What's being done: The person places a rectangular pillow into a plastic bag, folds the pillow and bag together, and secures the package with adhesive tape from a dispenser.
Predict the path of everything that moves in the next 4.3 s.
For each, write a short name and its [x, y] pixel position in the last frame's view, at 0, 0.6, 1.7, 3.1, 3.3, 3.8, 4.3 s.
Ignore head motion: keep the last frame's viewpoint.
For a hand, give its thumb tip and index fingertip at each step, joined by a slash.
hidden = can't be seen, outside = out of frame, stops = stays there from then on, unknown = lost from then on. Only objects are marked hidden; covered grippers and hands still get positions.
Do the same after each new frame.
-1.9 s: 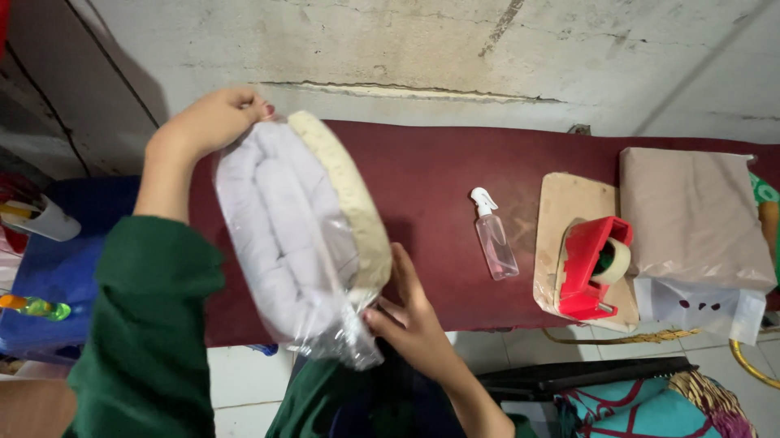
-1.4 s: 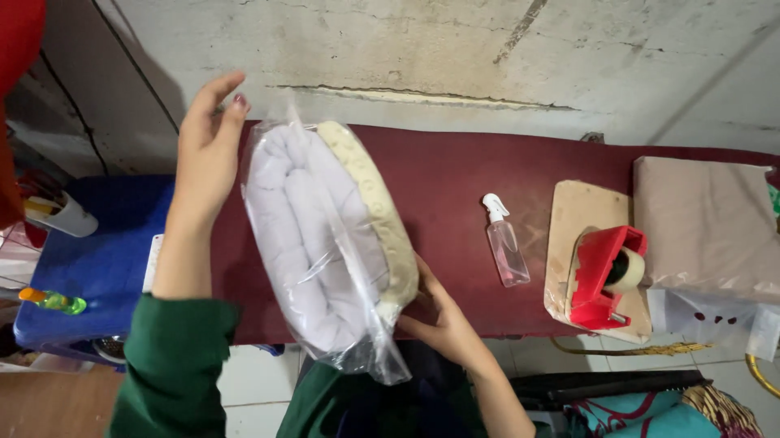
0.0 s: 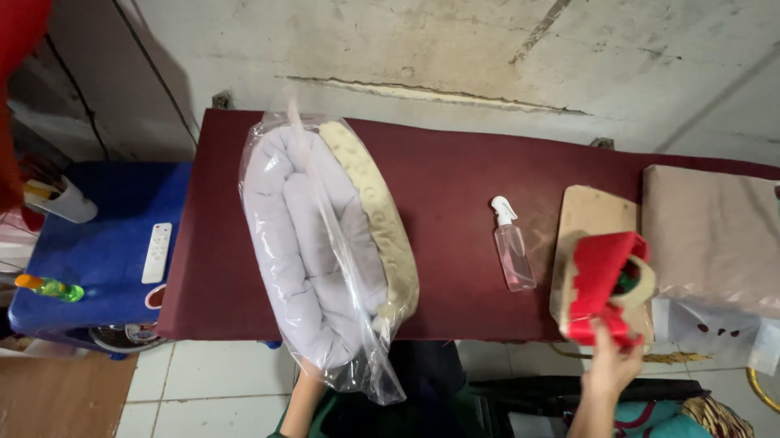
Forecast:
lavender and cream bedding in clear plastic bag: [329, 249] [352, 245] [375, 252] [375, 252] [375, 252] [375, 252] [362, 247]
red tape dispenser: [607, 288] [430, 266] [457, 255] stops
strip of clear tape: hidden hidden hidden [496, 416] [418, 274] [378, 221] [376, 225]
left hand: [345, 342]/[334, 319] [348, 337]/[343, 316] [407, 330]/[420, 332] unknown
right hand: [599, 322]/[630, 316] [418, 315]/[440, 283] [451, 322]/[452, 320] [519, 417]/[520, 409] [481, 379]/[494, 344] [412, 313]/[429, 320] [407, 311]/[420, 322]

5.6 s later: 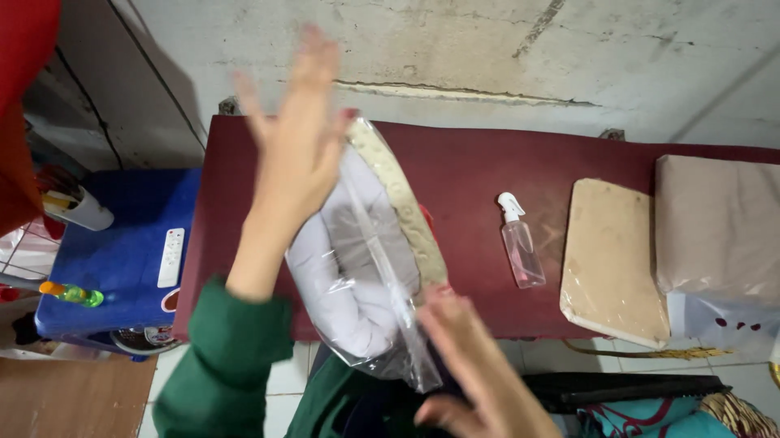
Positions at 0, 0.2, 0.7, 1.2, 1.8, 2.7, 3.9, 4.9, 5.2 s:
lavender and cream bedding in clear plastic bag: [363, 249] [363, 249] [363, 249] [363, 249] [363, 249] [354, 239] [273, 262] [243, 265] [257, 261]
red tape dispenser: [429, 225] [429, 225] [429, 225] [429, 225] [429, 225] [429, 225] [425, 257] [466, 241] [466, 241]
strip of clear tape: hidden hidden hidden [459, 333] [446, 340] [417, 305] hidden hidden hidden
left hand: [340, 121]/[325, 56] [227, 287]/[237, 261] [410, 317]/[442, 321] [454, 317]/[453, 319] [446, 318]/[445, 316] [405, 286]/[411, 264] [272, 359]/[221, 328] [102, 347]/[129, 302] [99, 287]/[119, 273]
right hand: [415, 408]/[431, 308] [473, 323]/[479, 286] [446, 291]/[448, 289] [472, 348]/[467, 354] [455, 346]/[447, 355] [433, 335]/[445, 334] [422, 306]/[455, 275] [371, 338]/[391, 286] [409, 263]/[402, 255]

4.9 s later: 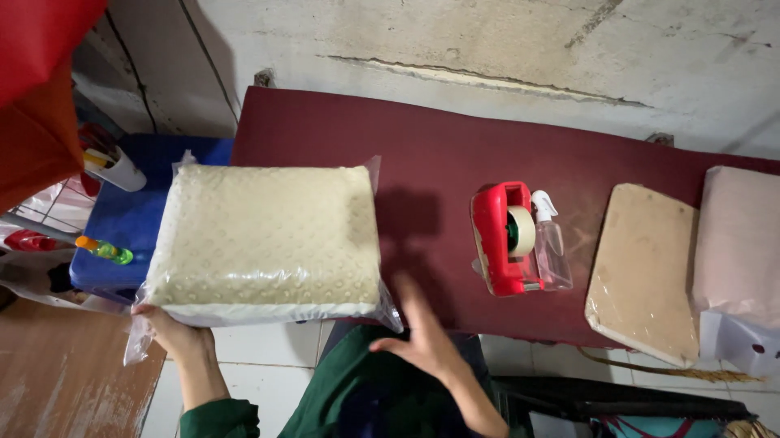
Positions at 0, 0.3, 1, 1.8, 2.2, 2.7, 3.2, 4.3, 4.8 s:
lavender and cream bedding in clear plastic bag: [268, 243] [283, 240] [318, 176] [402, 187] [427, 230] [417, 216] [421, 203] [418, 202] [414, 203]
left hand: [131, 311]/[160, 269] [131, 254]/[151, 242] [175, 124]/[202, 134] [420, 206]/[452, 177] [443, 345]/[478, 332] [429, 343]/[452, 312] [426, 325]/[429, 301] [420, 333]/[427, 322] [420, 340]/[420, 324]
right hand: [389, 329]/[413, 279] [433, 257]/[427, 249] [442, 103]/[434, 115] [419, 271]/[422, 251] [506, 271]/[517, 233] [419, 111]/[420, 65] [432, 366]/[421, 301] [458, 343]/[450, 331] [455, 331]/[444, 322]

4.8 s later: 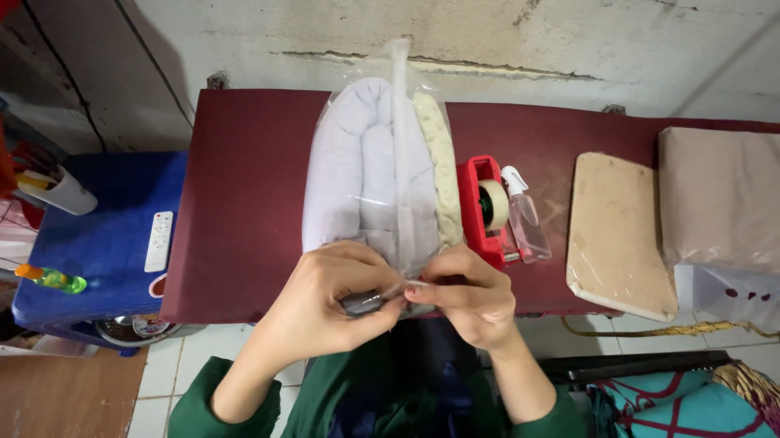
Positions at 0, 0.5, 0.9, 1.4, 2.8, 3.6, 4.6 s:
lavender and cream bedding in clear plastic bag: [383, 189] [387, 190] [382, 184] [393, 181] [401, 189] [394, 193] [383, 205]
left hand: [401, 306]/[399, 291] [393, 305]/[408, 288] [386, 308]/[403, 291] [400, 334]/[417, 295] [399, 323]/[404, 306] [368, 325]/[385, 312] [392, 324]/[410, 307]
right hand: [434, 297]/[422, 288] [422, 300]/[427, 291] [415, 299]/[421, 290] [437, 318]/[442, 300] [430, 307]/[438, 300] [436, 304]/[445, 309] [374, 343]/[397, 300]

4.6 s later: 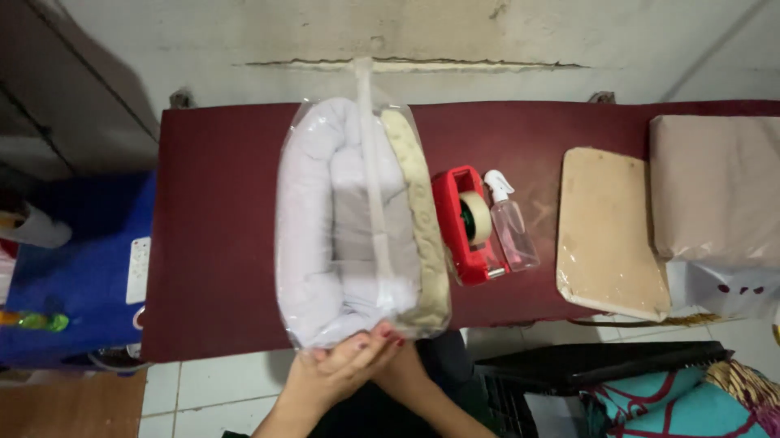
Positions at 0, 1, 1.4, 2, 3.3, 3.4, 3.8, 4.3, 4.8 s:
lavender and cream bedding in clear plastic bag: [362, 221] [322, 183] [302, 185] [327, 177] [305, 167] [308, 168] [327, 168] stops
red tape dispenser: [468, 224] [468, 224] [468, 224] [468, 224] [468, 224] [456, 236] [437, 234] [405, 267] [398, 272]
left hand: [377, 350]/[393, 332] [388, 288]/[392, 284] [372, 288]/[364, 278] [393, 283]/[387, 258] [357, 276]/[346, 259] [358, 282]/[338, 270] [366, 283]/[315, 267] [374, 335]/[366, 319] [372, 285]/[405, 293]
right hand: [363, 365]/[383, 319] [493, 284]/[494, 281] [495, 296]/[494, 291] [463, 315]/[457, 318] [475, 291]/[505, 264] [472, 293]/[506, 265] [433, 287]/[454, 267] [418, 282]/[429, 264] [443, 313]/[446, 305]

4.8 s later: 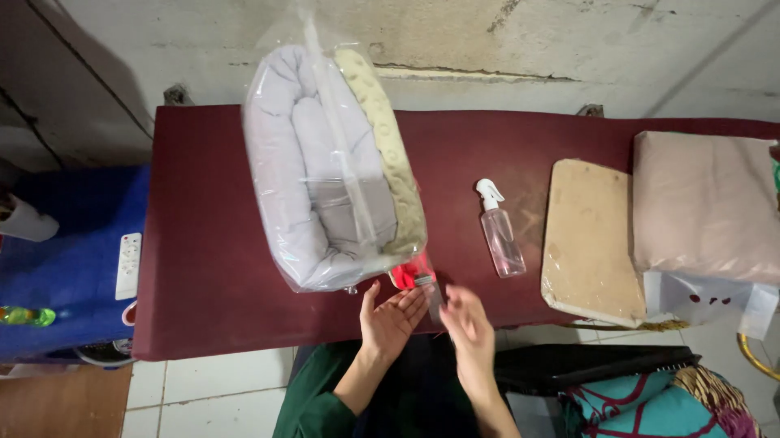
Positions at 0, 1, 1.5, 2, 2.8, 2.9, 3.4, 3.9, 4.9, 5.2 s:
lavender and cream bedding in clear plastic bag: [335, 168] [335, 168] [335, 168] [338, 172] [335, 169] [332, 171] [346, 176] [235, 178] [293, 226] [290, 247]
red tape dispenser: [413, 265] [413, 265] [413, 265] [413, 265] [413, 265] [413, 265] [418, 272] [432, 206] stops
strip of clear tape: [436, 304] [421, 322] [366, 286] [366, 275] hidden hidden hidden hidden hidden hidden
left hand: [373, 285]/[406, 294] [393, 313]/[403, 304] [330, 314]/[325, 308] [336, 293]/[316, 288] [295, 278]/[279, 243] [287, 279]/[266, 243] [413, 284]/[380, 239] [287, 276]/[215, 226] [239, 303]/[195, 283] [215, 277]/[155, 243]
right hand: [445, 315]/[448, 306] [457, 331]/[453, 329] [420, 280]/[420, 239] [412, 268]/[423, 217] [435, 239]/[432, 204] [444, 248]/[445, 215] [406, 284]/[433, 255] [469, 253]/[501, 220] [425, 198]/[412, 181] [379, 269]/[393, 222]

